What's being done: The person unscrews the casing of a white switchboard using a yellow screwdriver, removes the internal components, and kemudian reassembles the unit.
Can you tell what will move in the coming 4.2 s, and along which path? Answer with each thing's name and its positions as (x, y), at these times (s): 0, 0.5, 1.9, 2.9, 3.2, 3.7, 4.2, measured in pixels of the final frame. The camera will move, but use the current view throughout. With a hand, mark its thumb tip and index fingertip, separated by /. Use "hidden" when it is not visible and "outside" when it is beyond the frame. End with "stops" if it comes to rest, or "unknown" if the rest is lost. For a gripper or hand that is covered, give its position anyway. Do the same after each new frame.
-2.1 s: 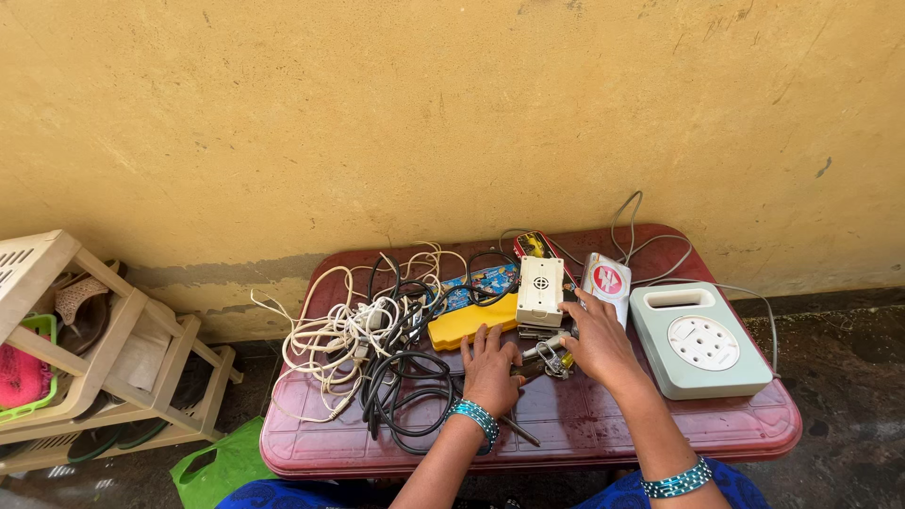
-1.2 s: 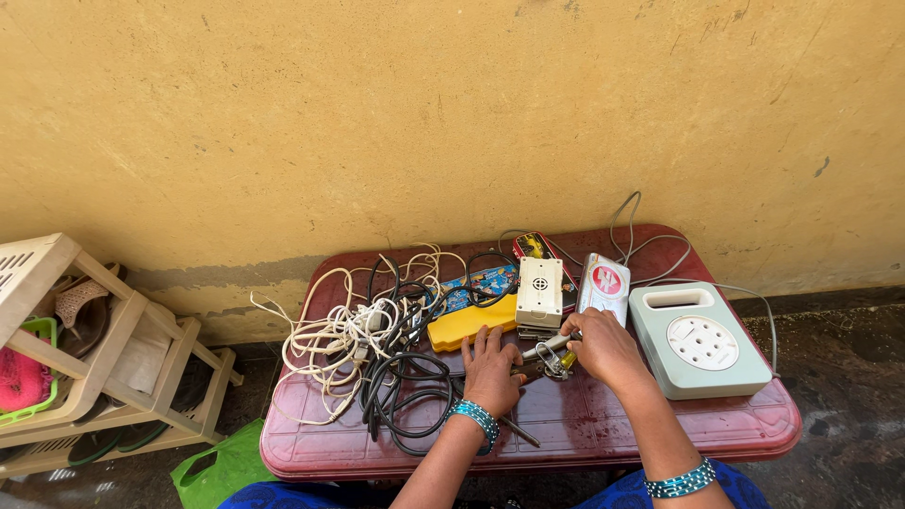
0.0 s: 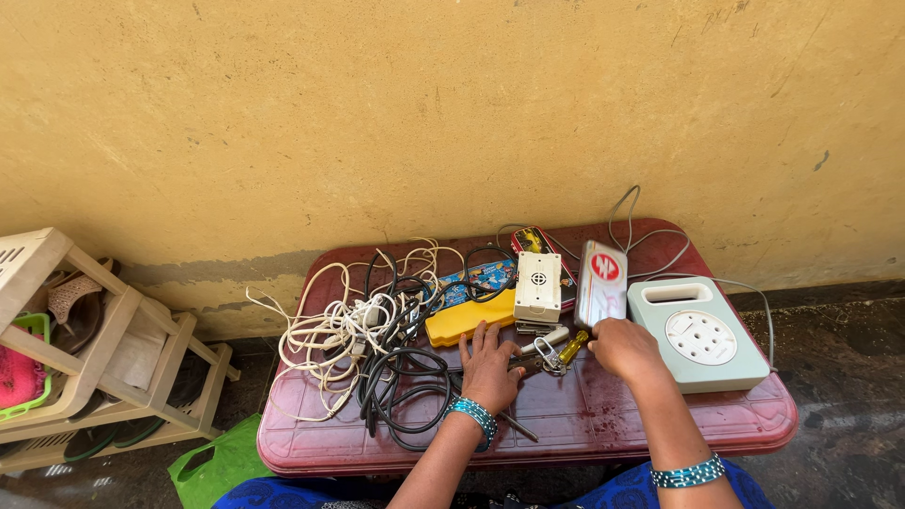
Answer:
white switchboard: (537, 286) (537, 286) (519, 263) (470, 247) (502, 281) (502, 291) (464, 277)
yellow screwdriver: (571, 349) (576, 345) (625, 266) (565, 294) (575, 286) (578, 284) (566, 292)
metal tin box with red logo: (601, 284) (599, 250) stops
left hand: (523, 374)/(519, 357) (521, 373)/(518, 355) (535, 298)/(543, 262) (438, 263)/(420, 236) (472, 293)/(457, 263) (489, 308)/(475, 283) (451, 289)/(438, 278)
right hand: (592, 347)/(598, 345) (589, 341)/(588, 332) (648, 275)/(636, 270) (556, 293)/(532, 299) (569, 286)/(552, 288) (568, 288)/(550, 292) (562, 299)/(562, 275)

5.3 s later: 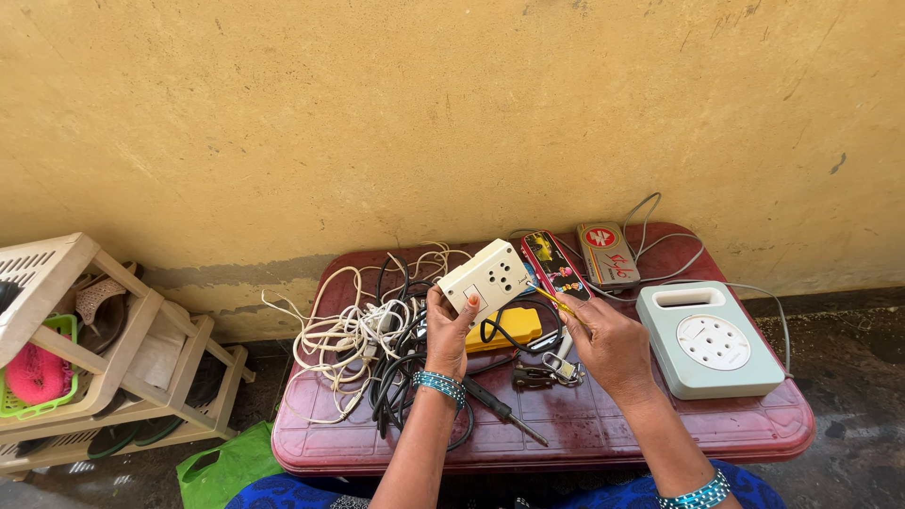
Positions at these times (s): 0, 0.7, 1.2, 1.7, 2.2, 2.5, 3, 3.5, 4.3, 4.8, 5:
white switchboard: (485, 281) (483, 280) (487, 280) (470, 278) (499, 286) stops
yellow screwdriver: (559, 303) (557, 302) (560, 304) (578, 297) (570, 289) (569, 288) (568, 288) (570, 289) (579, 301) (574, 294) (570, 292)
left hand: (477, 296)/(456, 279) (477, 297)/(453, 279) (487, 300)/(454, 276) (458, 290)/(442, 281) (492, 301)/(467, 279) (494, 302)/(469, 280) (495, 303)/(469, 278) (499, 303)/(472, 278) (500, 303)/(475, 284) (488, 301)/(465, 282) (496, 304)/(470, 283)
right hand: (562, 316)/(561, 295) (563, 322)/(568, 311) (580, 311)/(576, 309) (579, 309)/(580, 291) stops

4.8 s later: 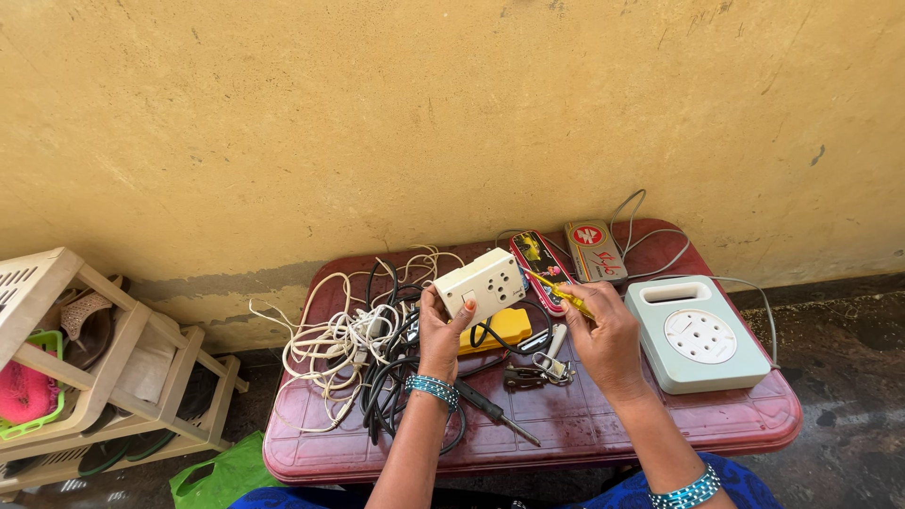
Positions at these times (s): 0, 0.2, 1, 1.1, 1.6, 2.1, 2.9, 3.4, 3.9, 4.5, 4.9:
white switchboard: (481, 287) (486, 290) (487, 288) (487, 289) (496, 292) (483, 290) (457, 283) (459, 284) (464, 283) (448, 283) (484, 284)
yellow screwdriver: (559, 291) (555, 290) (552, 286) (553, 287) (574, 295) (560, 298) (541, 307) (524, 300) (544, 305) (548, 294) (499, 314)
left hand: (475, 301)/(452, 283) (483, 304)/(457, 283) (484, 304)/(458, 283) (484, 304)/(458, 282) (502, 315)/(473, 282) (477, 304)/(452, 281) (446, 298)/(427, 284) (450, 298)/(429, 283) (462, 301)/(436, 284) (438, 294)/(420, 286) (480, 303)/(454, 279)
right hand: (563, 303)/(564, 287) (563, 306)/(562, 287) (563, 308)/(559, 290) (564, 306)/(561, 289) (577, 303)/(578, 286) (583, 296)/(564, 295) (539, 316)/(538, 295) (542, 319)/(528, 296) (548, 314)/(544, 299) (553, 303)/(549, 286) (514, 332)/(510, 307)

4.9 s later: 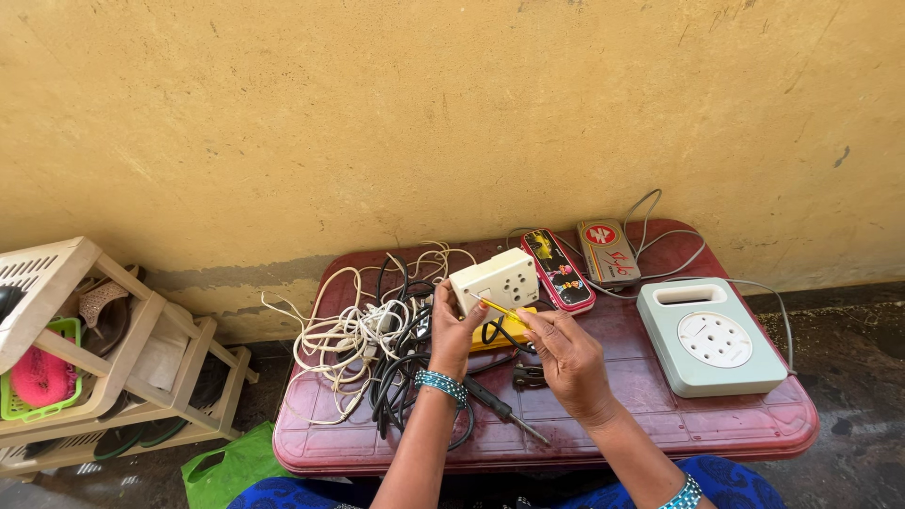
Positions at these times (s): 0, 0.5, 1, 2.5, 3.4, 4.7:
white switchboard: (495, 284) (502, 287) (502, 285) (467, 279) stops
yellow screwdriver: (511, 314) (512, 312) (511, 312) (493, 334) (488, 335) (500, 330)
left hand: (490, 303)/(464, 278) (498, 303)/(472, 278) (498, 304)/(473, 281) (450, 289)/(438, 284) stops
right hand: (525, 333)/(521, 308) (532, 338)/(521, 310) (530, 339)/(522, 311) (506, 355)/(497, 327) (499, 354)/(495, 329) (517, 351)/(500, 322)

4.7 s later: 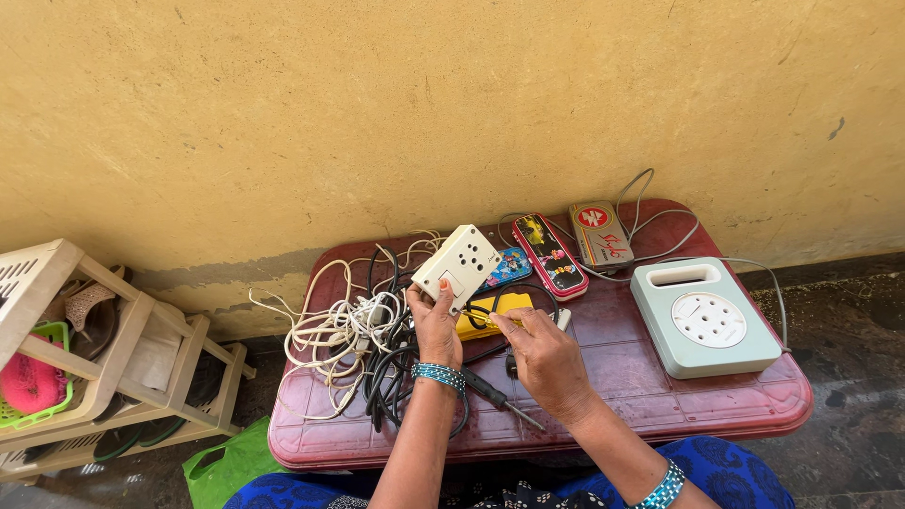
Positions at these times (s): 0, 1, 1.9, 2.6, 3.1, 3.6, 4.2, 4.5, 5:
white switchboard: (457, 266) (468, 265) (450, 270) (462, 273) (466, 273) (476, 274) (452, 273) (459, 274) (462, 274)
yellow screwdriver: (493, 320) (492, 320) (551, 277) (536, 286) (535, 286) (545, 299) (555, 290) (547, 289) (543, 292)
left hand: (445, 281)/(428, 276) (465, 282)/(440, 274) (433, 285)/(422, 276) (445, 287)/(433, 277) (452, 287)/(436, 276) (473, 293)/(445, 276) (436, 288)/(424, 279) (441, 289)/(430, 276) (445, 289)/(432, 276)
right hand: (511, 340)/(493, 311) (505, 338)/(498, 312) (558, 291)/(561, 277) (549, 305)/(542, 280) (549, 307)/(541, 282) (558, 296)/(545, 295) (554, 301)/(563, 287) (551, 299)/(556, 289) (548, 303)/(552, 287)

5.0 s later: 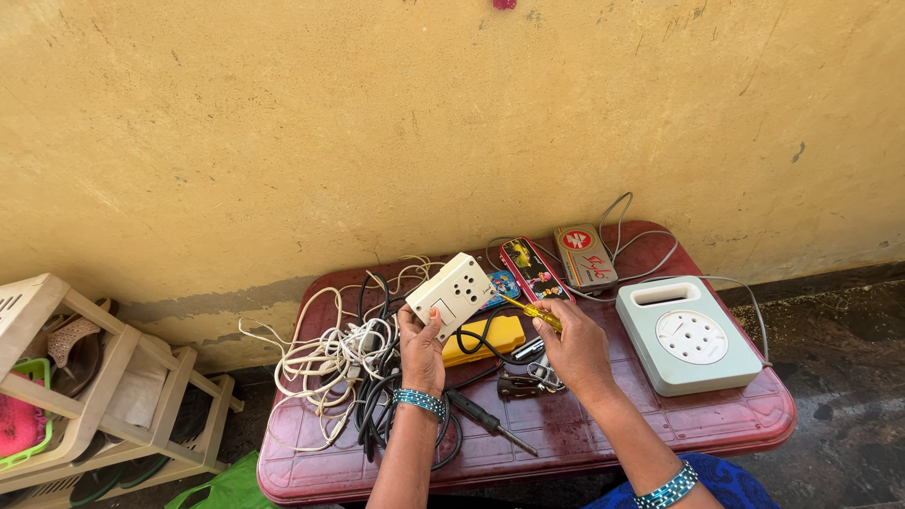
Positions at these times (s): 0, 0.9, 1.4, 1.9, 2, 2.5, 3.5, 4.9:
yellow screwdriver: (529, 310) (528, 310) (530, 315) (536, 303) (532, 302) (524, 302) (520, 303) (561, 300)
left hand: (434, 309)/(421, 297) (448, 311)/(424, 297) (452, 314)/(425, 294) (428, 309)/(417, 298) (428, 307)/(418, 298) (431, 306)/(418, 295) (434, 309)/(421, 297) (424, 314)/(409, 300)
right hand: (534, 320)/(537, 304) (534, 322)/(534, 305) (545, 317)/(535, 322) (538, 319)/(538, 297) (535, 318)/(537, 301) (537, 320)/(533, 299) (535, 320)/(529, 298) (552, 308)/(546, 303)

